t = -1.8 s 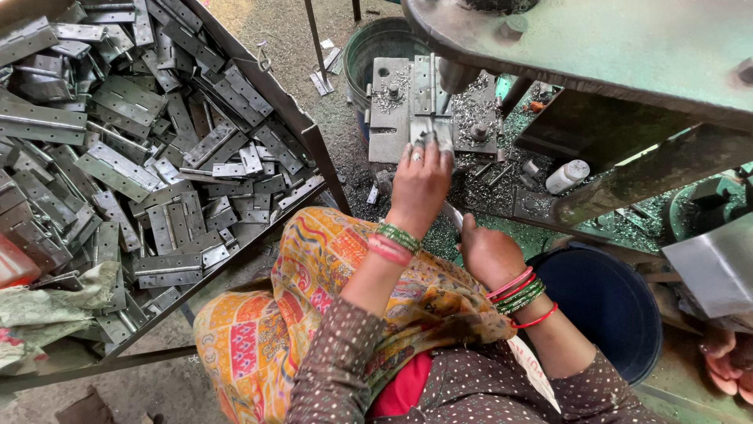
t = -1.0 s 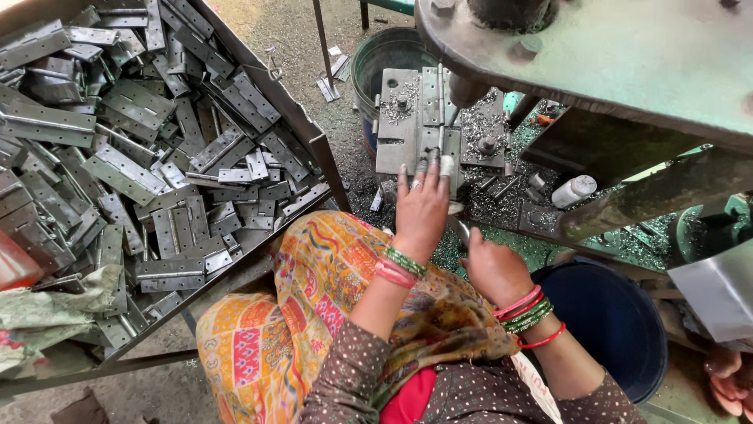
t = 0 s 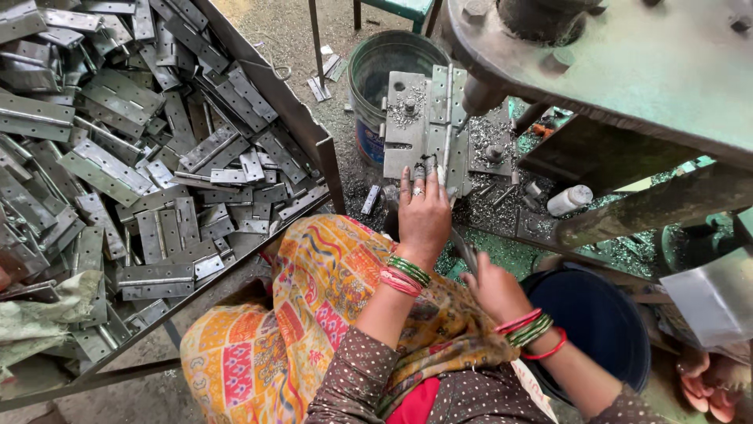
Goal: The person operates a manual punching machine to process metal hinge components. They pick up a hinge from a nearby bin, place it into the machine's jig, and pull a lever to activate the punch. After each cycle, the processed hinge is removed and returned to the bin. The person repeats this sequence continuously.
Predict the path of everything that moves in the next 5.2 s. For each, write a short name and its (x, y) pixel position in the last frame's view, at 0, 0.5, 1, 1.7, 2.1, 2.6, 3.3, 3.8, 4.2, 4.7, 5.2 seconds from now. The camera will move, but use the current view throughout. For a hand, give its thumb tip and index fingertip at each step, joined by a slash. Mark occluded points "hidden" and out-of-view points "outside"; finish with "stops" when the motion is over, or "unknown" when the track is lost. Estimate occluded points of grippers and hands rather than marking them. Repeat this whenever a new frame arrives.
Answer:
steel hinge: (447, 155) (444, 135) (447, 129) (446, 105) (446, 102) (447, 96) (459, 184) (449, 169) (409, 166) (445, 168) (450, 155)
left hand: (448, 190)/(434, 174) (452, 169)/(434, 155) (441, 177)/(436, 160) (439, 146)/(434, 136) (443, 139)/(436, 121) (436, 141)/(433, 132) (456, 210)/(454, 195) (453, 178)/(444, 170) (440, 176)/(437, 161) (443, 196)/(435, 171) (444, 182)/(437, 163)
right hand: (462, 273)/(481, 264) (466, 265)/(486, 259) (463, 270)/(484, 260) (463, 273)/(487, 263) (462, 276)/(482, 264) (451, 281)/(465, 271) (504, 242)/(517, 225) (499, 244)/(513, 231) (500, 245)/(507, 235) (496, 246)/(501, 236) (455, 286)/(470, 263)

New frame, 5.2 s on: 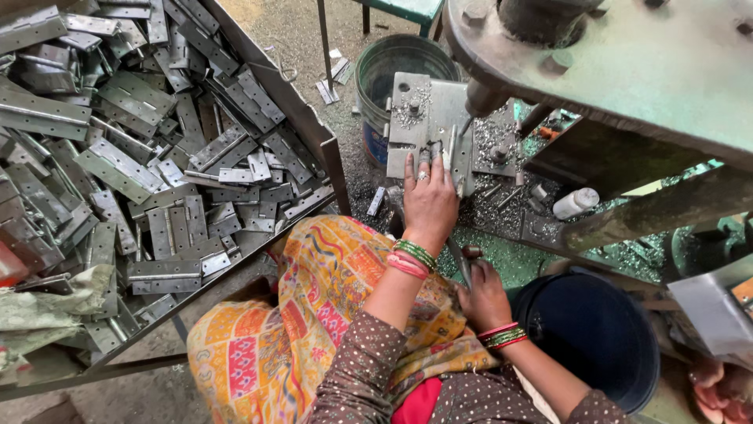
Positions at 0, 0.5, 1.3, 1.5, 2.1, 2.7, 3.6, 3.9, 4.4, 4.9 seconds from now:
metal machine lever: (458, 256) (464, 254) (460, 245) (463, 250) (463, 250) (439, 229) (438, 234) (436, 232) (439, 225) (440, 225)
steel hinge: (452, 157) (448, 139) (454, 113) (453, 117) (454, 107) (443, 107) stops
steel hinge: hidden hidden hidden hidden hidden (258, 178) (272, 194) (273, 190) stops
left hand: (446, 183)/(439, 164) (454, 166)/(441, 149) (453, 162)/(447, 149) (454, 162)/(447, 148) (449, 158)/(443, 140) (277, 200)/(262, 188) (283, 210)/(272, 203) (282, 205)/(273, 196) (285, 203)/(276, 189) (269, 207)/(263, 192)
right hand: (458, 286)/(473, 264) (462, 279)/(481, 269) (458, 282)/(475, 273) (460, 281)/(483, 267) (463, 287)/(483, 281) (493, 247)/(494, 247) (493, 253)/(493, 250) (493, 253)/(493, 250) (499, 248)/(500, 246) (496, 247)/(497, 245)

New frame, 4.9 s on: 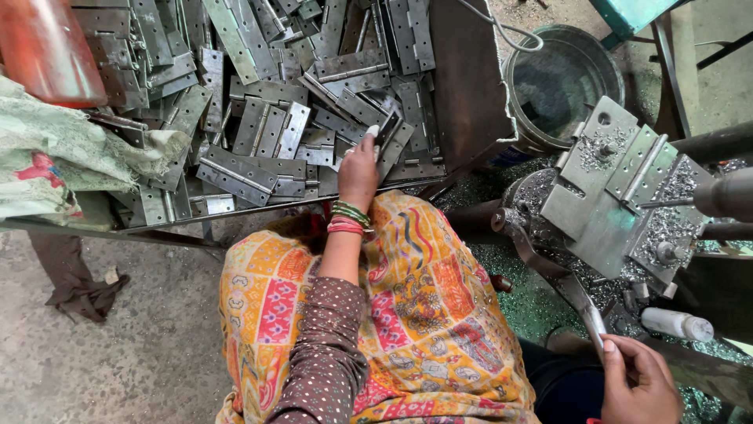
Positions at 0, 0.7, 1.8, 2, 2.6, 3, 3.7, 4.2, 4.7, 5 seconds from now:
metal machine lever: (580, 299) (595, 298) (531, 308) (560, 297) (558, 295) (533, 303) (539, 305) (587, 325) stops
steel hinge: (389, 139) (548, 190) (641, 234) (639, 219) (656, 201) (661, 193) (663, 176) (644, 290) (622, 226) (619, 235)
left hand: (370, 155)/(372, 136) (500, 186)/(499, 162) (595, 253)/(600, 226) (595, 242)/(603, 215) (600, 238)/(601, 218) (604, 233)/(603, 214) (616, 204)/(611, 188) (596, 289)/(604, 274) (612, 241)/(617, 223) (600, 256)/(598, 218)
right hand: (609, 343)/(608, 339) (596, 337)/(597, 326) (511, 335)/(533, 335) (538, 324)/(566, 327) (532, 328)/(561, 331) (512, 331)/(530, 331) (519, 333)/(543, 332) (614, 343)/(639, 336) stops

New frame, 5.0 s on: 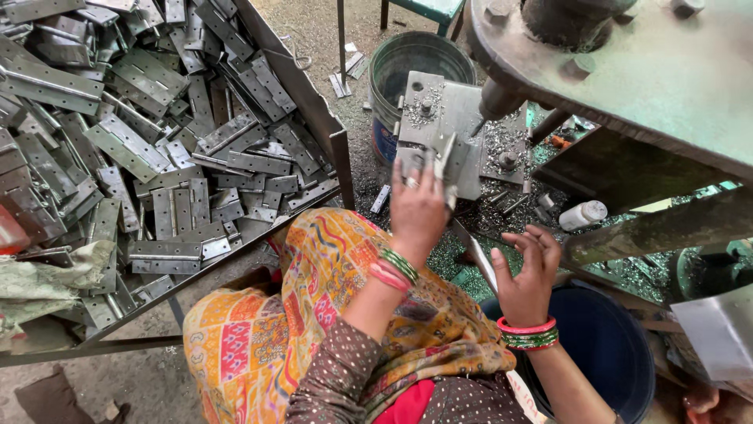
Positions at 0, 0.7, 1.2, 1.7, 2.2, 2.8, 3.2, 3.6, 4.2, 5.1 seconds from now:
metal machine lever: (469, 243) (456, 256) (458, 258) (470, 248) (472, 240) (470, 246) (465, 257) (468, 242) (482, 245) (463, 221)
steel hinge: (438, 163) (456, 157) (456, 156) (456, 138) (462, 130) (463, 122) (467, 105) (461, 105) stops
steel hinge: (228, 137) (228, 137) (228, 137) (228, 137) (228, 137) (228, 137) (228, 137) (228, 137) (239, 139) (281, 126)
left hand: (453, 186)/(436, 159) (449, 186)/(444, 165) (448, 188)/(442, 166) (456, 169)/(447, 152) (453, 178)/(450, 163) (454, 165)/(449, 152) (459, 147)/(459, 134) (399, 206)/(393, 196) (247, 146)/(231, 125) (284, 160)/(259, 144)
right hand: (496, 250)/(508, 237) (452, 289)/(469, 270) (454, 285)/(471, 275) (462, 273)/(484, 263) (465, 280)/(491, 268) (462, 278)/(486, 267) (458, 292)/(476, 275) (493, 256)/(501, 241) (525, 262)/(529, 261) (493, 241)/(493, 233)

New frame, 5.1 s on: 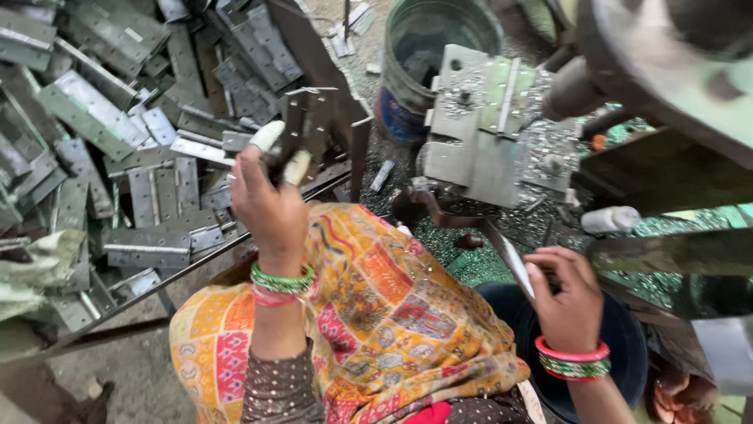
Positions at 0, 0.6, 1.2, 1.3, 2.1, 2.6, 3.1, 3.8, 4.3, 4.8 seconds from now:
metal machine lever: (499, 241) (509, 258) (476, 266) (485, 257) (493, 249) (492, 251) (483, 259) (507, 271) (507, 271) (514, 275)
steel hinge: (304, 127) (506, 181) (505, 168) (506, 167) (512, 129) (513, 118) (513, 108) (549, 242) (478, 164) (509, 180)
left hand: (298, 160)/(269, 141) (503, 218)/(486, 191) (486, 200)/(484, 176) (486, 194)/(485, 174) (495, 169)/(493, 150) (493, 165)/(490, 152) (500, 143)/(492, 128) (516, 227)/(518, 223) (468, 172)/(463, 147) (494, 209)/(492, 177)
right hand: (533, 268)/(533, 259) (524, 270)/(524, 261) (470, 299)/(489, 286) (482, 292)/(507, 282) (484, 280)/(509, 275) (484, 283)/(511, 276) (476, 290)/(496, 283) (533, 281)/(551, 263) (531, 281)/(537, 269) (532, 277)/(539, 265)

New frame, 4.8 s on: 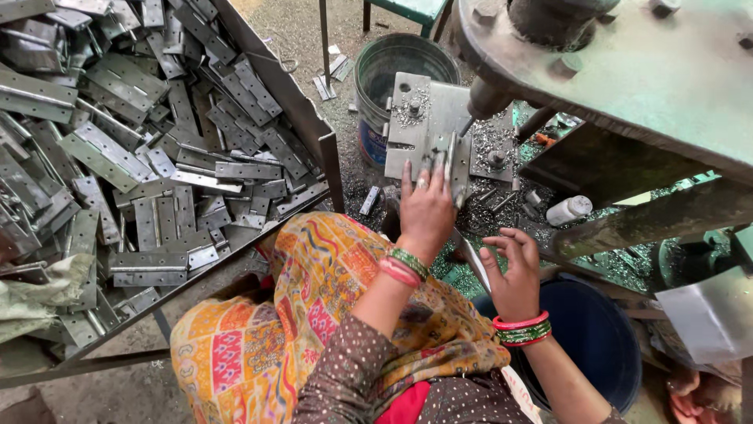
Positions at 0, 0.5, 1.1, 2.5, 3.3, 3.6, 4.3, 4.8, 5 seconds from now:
metal machine lever: (469, 251) (451, 260) (451, 259) (458, 261) (450, 233) (450, 233) (464, 229) (451, 234) (453, 238)
steel hinge: (449, 165) (448, 157) (446, 136) (433, 110) (450, 113) stops
steel hinge: (248, 171) (248, 171) (248, 171) (248, 171) (248, 171) (240, 170) (264, 183) (273, 172) (264, 185)
left hand: (446, 195)/(441, 168) (440, 193)/(435, 169) (442, 180)/(434, 162) (442, 151)/(441, 142) (355, 200)/(352, 189) (269, 180)/(260, 168) (238, 195)/(243, 188) (249, 201)/(233, 188) (246, 204)/(233, 189)
right hand: (483, 248)/(489, 239) (447, 291)/(462, 270) (446, 290)/(464, 281) (454, 283)/(476, 273) (483, 252)/(493, 236) (480, 248)/(483, 243) (494, 247)/(496, 247) (478, 251)/(478, 245) (480, 257)/(481, 251)

